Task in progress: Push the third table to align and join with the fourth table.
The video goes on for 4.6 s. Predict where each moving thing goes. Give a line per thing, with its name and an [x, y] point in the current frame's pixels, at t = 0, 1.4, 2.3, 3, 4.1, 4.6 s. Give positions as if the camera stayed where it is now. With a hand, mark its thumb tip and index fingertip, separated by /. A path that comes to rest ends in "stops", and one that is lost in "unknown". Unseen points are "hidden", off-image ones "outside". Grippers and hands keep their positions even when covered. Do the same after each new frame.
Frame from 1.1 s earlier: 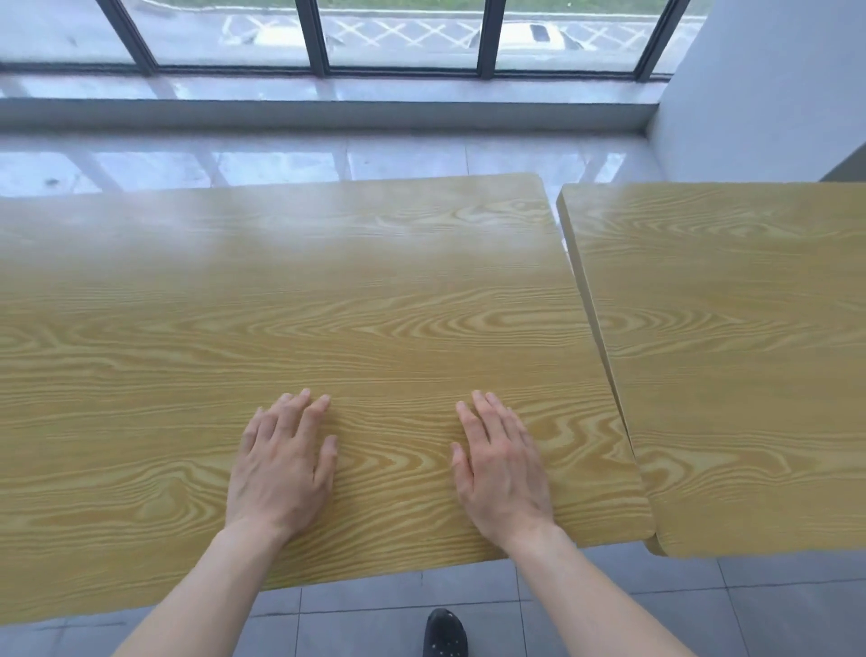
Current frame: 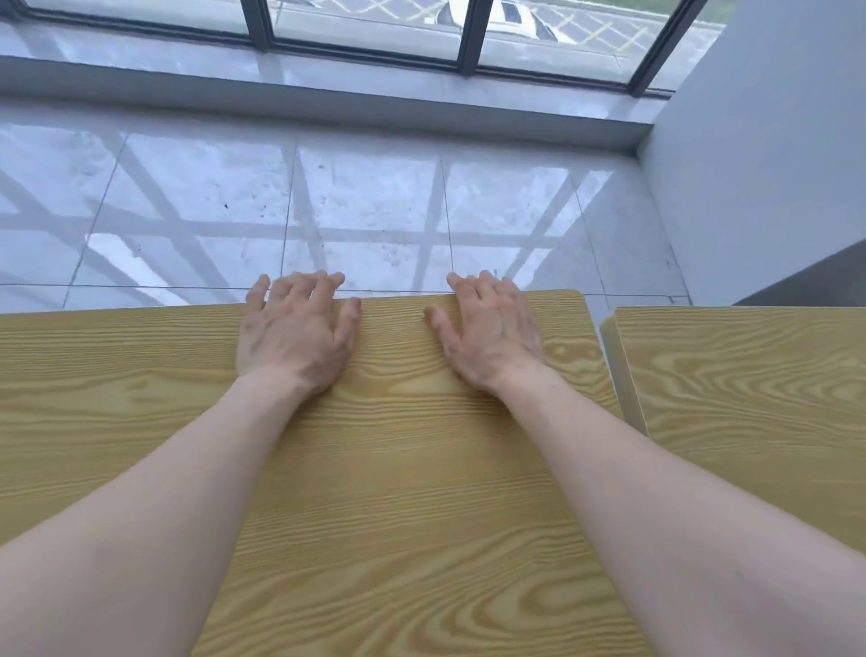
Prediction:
yellow wood-grain table: [311, 488] [378, 472] outside outside outside outside
left hand: [351, 297]/[337, 277] [394, 307]/[366, 325] [481, 609]/[444, 520] outside outside outside
right hand: [434, 306]/[457, 275] [477, 320]/[493, 308] [576, 632]/[582, 552] outside outside outside

